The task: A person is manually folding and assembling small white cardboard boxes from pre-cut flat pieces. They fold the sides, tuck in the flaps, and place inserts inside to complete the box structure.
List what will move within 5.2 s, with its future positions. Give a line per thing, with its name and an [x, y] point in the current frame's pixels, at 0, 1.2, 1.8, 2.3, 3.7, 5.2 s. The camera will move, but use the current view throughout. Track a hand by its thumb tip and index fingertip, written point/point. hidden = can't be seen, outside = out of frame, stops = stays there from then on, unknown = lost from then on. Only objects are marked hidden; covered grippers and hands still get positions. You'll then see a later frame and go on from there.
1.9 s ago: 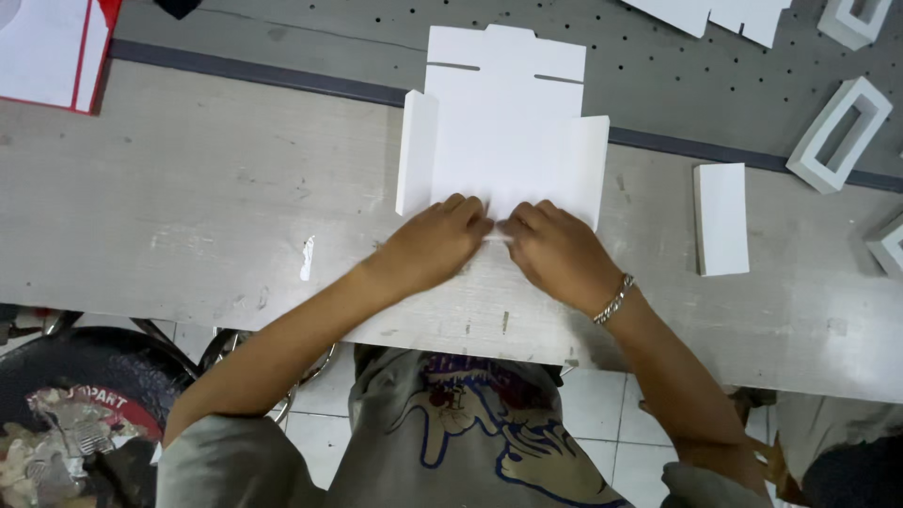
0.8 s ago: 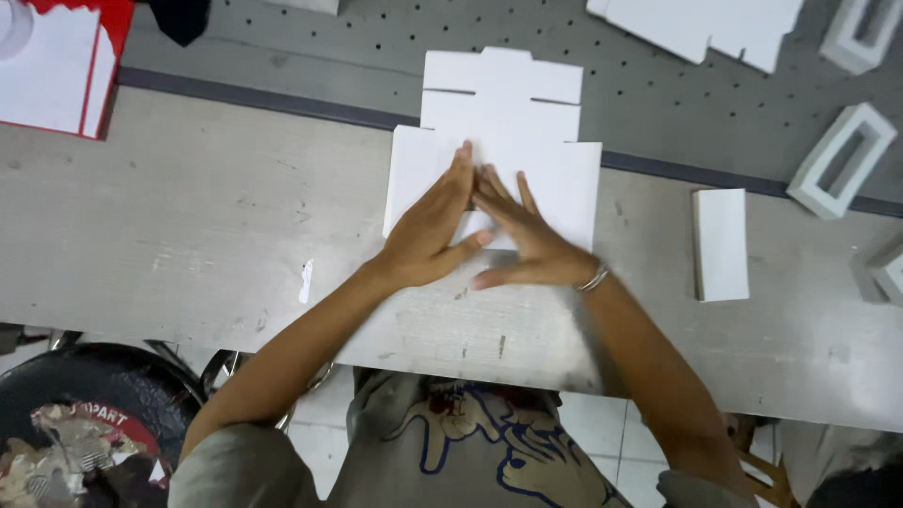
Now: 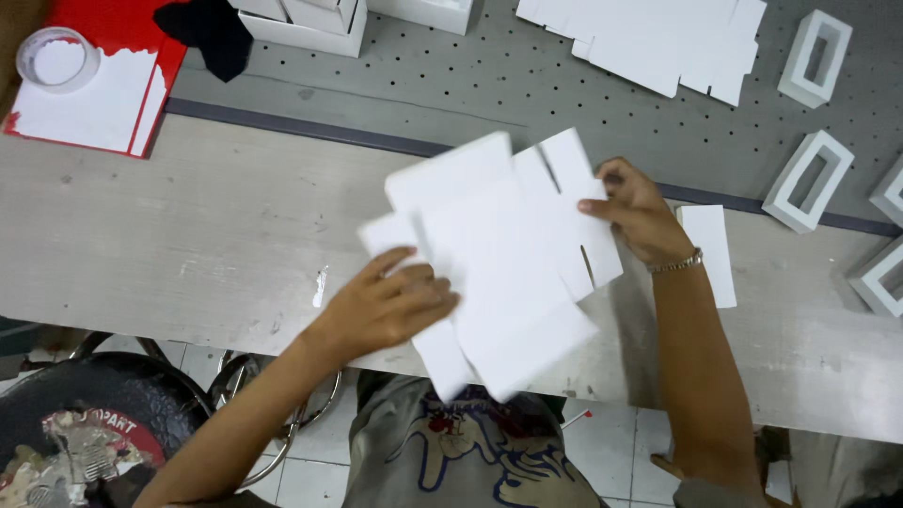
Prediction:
white cardboard box blank: [490, 262] [479, 219] [489, 213] [486, 210] [494, 197] [492, 198]
left hand: [438, 304]/[447, 305] [431, 319]/[470, 291] [449, 242]/[432, 176] [471, 317]/[478, 249] [465, 306]/[479, 268] [482, 224]/[494, 190]
right hand: [582, 200]/[591, 178] [521, 324]/[505, 284] [519, 257]/[560, 214] [482, 301]/[479, 256] [494, 296]/[489, 269] [491, 256]/[495, 199]

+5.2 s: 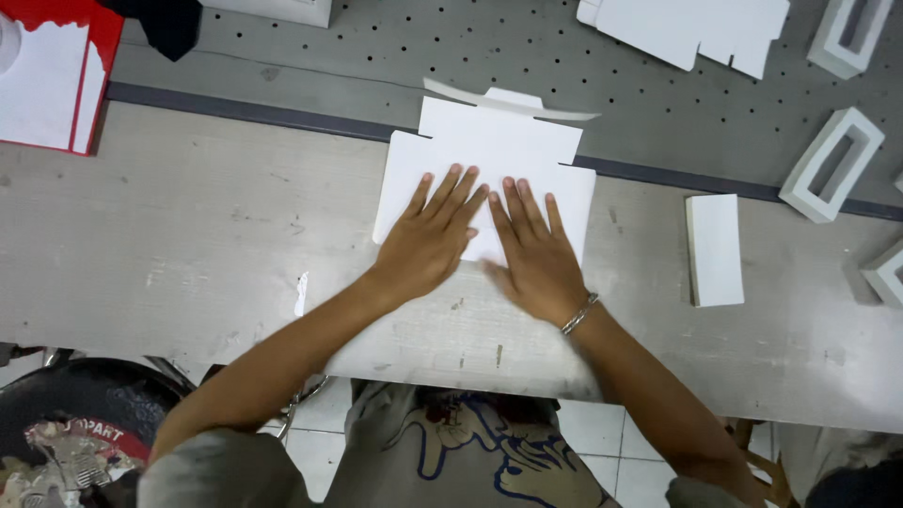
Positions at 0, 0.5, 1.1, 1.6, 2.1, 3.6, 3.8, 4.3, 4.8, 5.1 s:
white cardboard box blank: [485, 198] [486, 209] [478, 255] [486, 252] [483, 242] [494, 298] [495, 279] [497, 269] [496, 266] [496, 261]
left hand: [475, 229]/[487, 190] [476, 280]/[478, 252] [385, 274]/[401, 253] [445, 328]/[443, 298] [446, 297]/[455, 288] [419, 337]/[433, 337] [449, 308]/[449, 294] [400, 309]/[415, 300] [417, 280]/[412, 238] [418, 282]/[426, 252]
right hand: [484, 260]/[489, 197] [523, 254]/[513, 217] [507, 356]/[506, 278] [520, 312]/[517, 290] [504, 293]/[502, 286] [564, 341]/[557, 333] [540, 307]/[555, 304] [566, 335]/[559, 310] [572, 289]/[592, 259] [573, 287]/[589, 268]

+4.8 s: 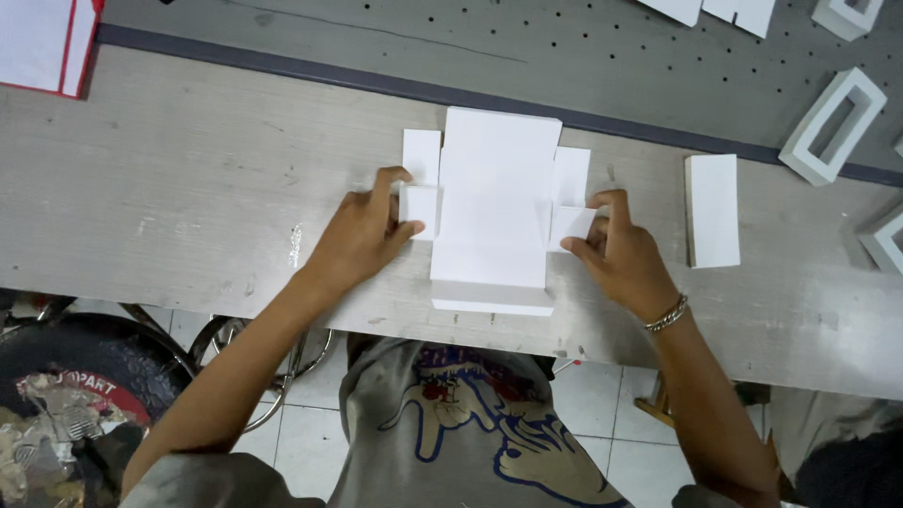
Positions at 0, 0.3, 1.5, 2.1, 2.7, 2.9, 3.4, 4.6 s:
white cardboard box blank: [494, 216] [493, 211] [486, 203] [486, 201] [441, 242] [459, 239] [476, 147] [493, 267]
left hand: [413, 230]/[409, 185] [415, 231]/[423, 200] [446, 289]/[436, 213] [394, 238]/[416, 236] [440, 363]/[454, 363] [404, 312]/[426, 309] [397, 248]/[349, 178] [400, 302]/[431, 294]
right hand: [570, 240]/[590, 210] [571, 238]/[588, 220] [535, 271]/[546, 222] [552, 256]/[549, 244] [524, 270]/[519, 237] [531, 179]/[528, 158] [578, 216]/[599, 191] [555, 342]/[549, 306]

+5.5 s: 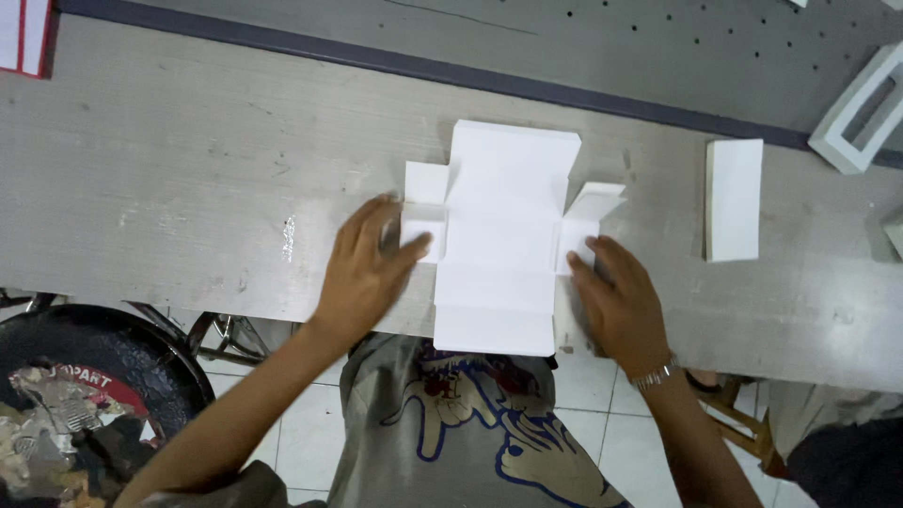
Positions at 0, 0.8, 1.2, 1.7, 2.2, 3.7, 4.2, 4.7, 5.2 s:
white cardboard box blank: [501, 237] [507, 218] [501, 235] [504, 227] [505, 227] [509, 225] [510, 222] [512, 213] [513, 202]
left hand: [419, 251]/[426, 238] [436, 282]/[412, 209] [422, 266]/[431, 257] [459, 248]/[466, 253] [471, 251]/[493, 254] [477, 256]/[478, 264] [425, 270]/[477, 263] [444, 267]/[472, 223] [449, 261]/[468, 245]
right hand: [577, 281]/[568, 257] [604, 297]/[630, 229] [580, 289]/[592, 272] [529, 262]/[531, 259] [522, 255]/[526, 254] [555, 350]/[525, 264] [545, 280]/[530, 265] [544, 259]/[556, 227] [533, 262]/[545, 223]

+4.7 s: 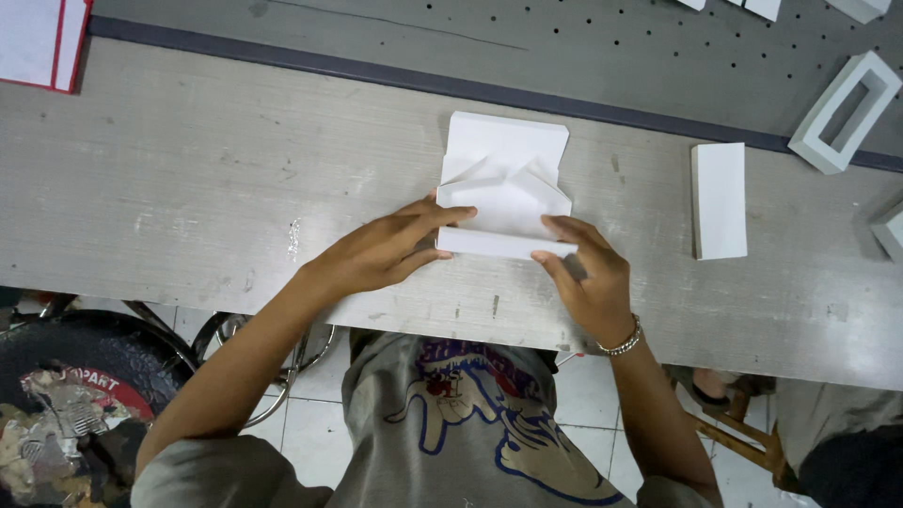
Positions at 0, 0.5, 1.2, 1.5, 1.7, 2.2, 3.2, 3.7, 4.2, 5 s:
white cardboard box blank: [504, 205] [505, 195] [506, 191] [502, 196] [501, 199] [503, 190] [504, 188] [504, 188] [507, 190] [510, 179]
left hand: [441, 257]/[467, 214] [445, 252]/[463, 236] [461, 240]/[470, 228] [447, 246]/[447, 189] [434, 243]/[467, 232] [467, 215]/[485, 220] [475, 219]/[490, 226] [443, 247]/[486, 230] [441, 243]/[488, 234] [462, 225]/[457, 209]
right hand: [537, 251]/[546, 220] [526, 254]/[536, 216] [525, 249]/[523, 216] [559, 269]/[569, 210] [546, 271]/[531, 247] [529, 230]/[515, 216] [522, 230]/[514, 225] [539, 314]/[514, 236] [540, 259]/[517, 242] [531, 235]/[533, 218]

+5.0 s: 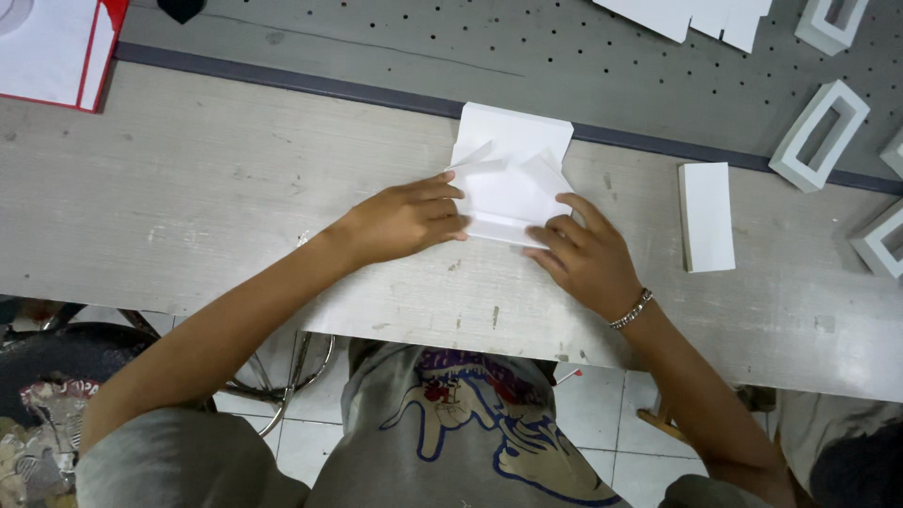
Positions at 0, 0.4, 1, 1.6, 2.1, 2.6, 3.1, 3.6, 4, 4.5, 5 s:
white cardboard box blank: [509, 195] [510, 196] [500, 193] [506, 213] [504, 200] [506, 196] [507, 197] [493, 188] [489, 188] [496, 198] [494, 204]
left hand: [464, 238]/[459, 223] [462, 232]/[456, 222] [493, 259]/[497, 248] [480, 262]/[481, 269] [483, 240]/[487, 243] [481, 243]/[485, 239] [483, 247]/[486, 241] [486, 247]/[484, 237] [442, 249]/[445, 222] [461, 241]/[458, 243] [460, 285]/[471, 256]
right hand: [530, 248]/[531, 232] [513, 246]/[520, 240] [497, 266]/[509, 263] [533, 262]/[521, 252] [531, 257]/[516, 251] [541, 270]/[515, 264] [527, 272]/[515, 268] [498, 254]/[507, 246] [511, 241]/[503, 228] [482, 271]/[482, 261] [488, 277]/[489, 265]

